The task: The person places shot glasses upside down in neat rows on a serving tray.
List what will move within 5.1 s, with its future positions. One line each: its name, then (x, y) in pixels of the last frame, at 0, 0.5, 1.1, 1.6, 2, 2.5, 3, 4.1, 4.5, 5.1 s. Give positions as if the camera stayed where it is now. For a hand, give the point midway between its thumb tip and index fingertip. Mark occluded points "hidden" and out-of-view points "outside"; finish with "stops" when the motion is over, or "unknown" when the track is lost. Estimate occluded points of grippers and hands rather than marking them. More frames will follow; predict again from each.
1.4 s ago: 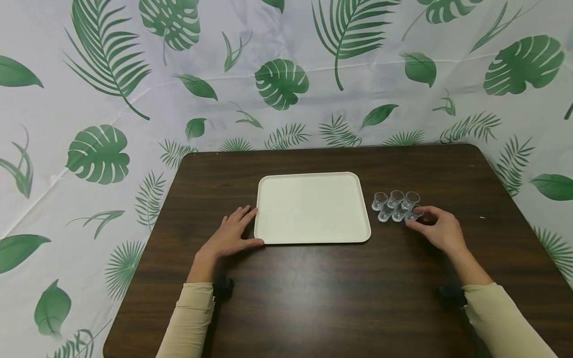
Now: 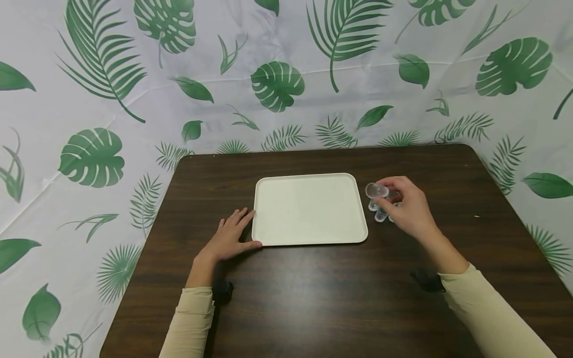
clear shot glass: (377, 191) (309, 198) (274, 201) (268, 206) stops
right hand: (380, 193) (311, 199) (273, 196) (267, 202) (265, 202) (265, 202) (268, 202) (357, 163) (425, 166) (410, 201)

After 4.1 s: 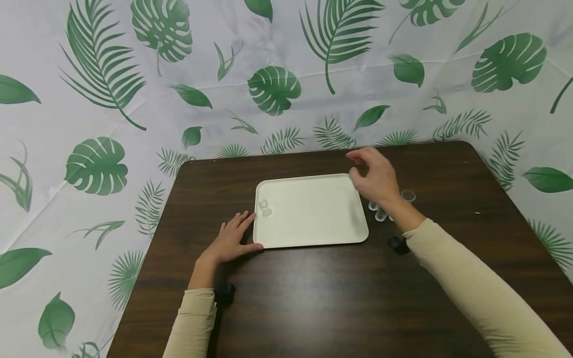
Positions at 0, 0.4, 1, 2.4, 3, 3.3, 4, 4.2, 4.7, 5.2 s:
clear shot glass: (407, 197) (407, 197) (407, 197) (406, 199) (410, 181) (399, 169) (349, 179) (333, 184) (302, 198) (287, 206)
right hand: (354, 163) (422, 164) (410, 199) (404, 201) (410, 186) (403, 173) (352, 178) (336, 183) (304, 196) (288, 203)

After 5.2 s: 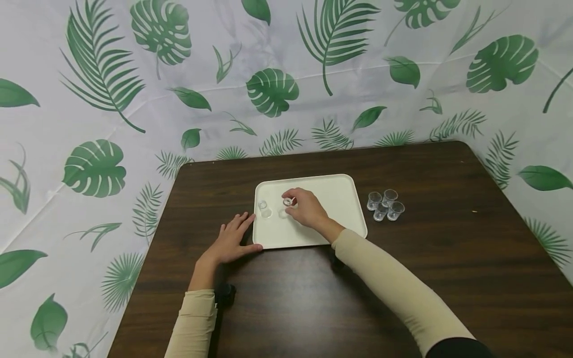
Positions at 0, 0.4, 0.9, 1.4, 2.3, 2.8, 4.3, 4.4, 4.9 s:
right hand: (287, 203) (280, 204) (277, 204) (280, 202) (326, 185) (400, 179) (396, 213) stops

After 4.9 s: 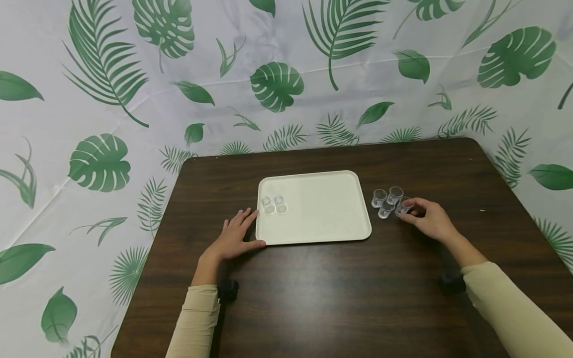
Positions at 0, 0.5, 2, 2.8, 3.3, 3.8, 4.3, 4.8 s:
clear shot glass: (404, 208) (411, 204) (340, 178) (294, 204) stops
right hand: (404, 209) (410, 208) (342, 178) (295, 199) (292, 201) (291, 201) (292, 200) (301, 191)

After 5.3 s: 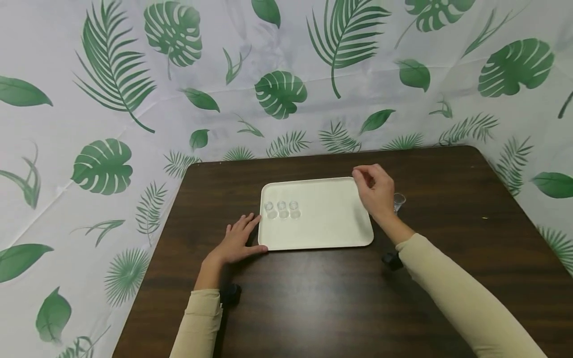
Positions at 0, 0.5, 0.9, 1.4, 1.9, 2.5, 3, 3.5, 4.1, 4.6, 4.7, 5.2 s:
clear shot glass: (398, 201) (398, 201) (398, 201) (396, 202) (396, 201) (395, 201) (396, 200) (404, 193) (399, 177) (360, 184) (350, 189) (322, 204)
right hand: (357, 171) (426, 178) (418, 199) (400, 205) (396, 205) (397, 204) (398, 203) (405, 197) (404, 180) (364, 183) (354, 187) (322, 201)

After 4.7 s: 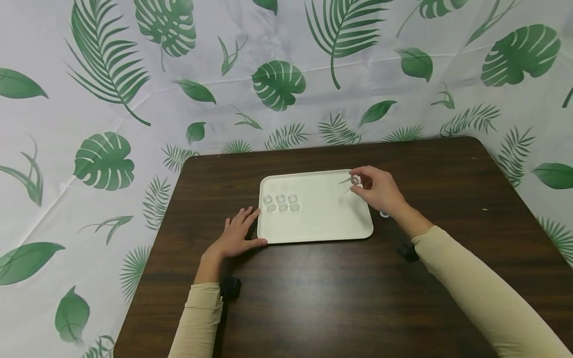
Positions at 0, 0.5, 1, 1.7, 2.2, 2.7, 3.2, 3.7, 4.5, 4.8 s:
clear shot glass: (350, 183) (321, 198) (309, 203) stops
right hand: (354, 180) (321, 195) (309, 200) (305, 198) (312, 191) (373, 165) (403, 191) (390, 211) stops

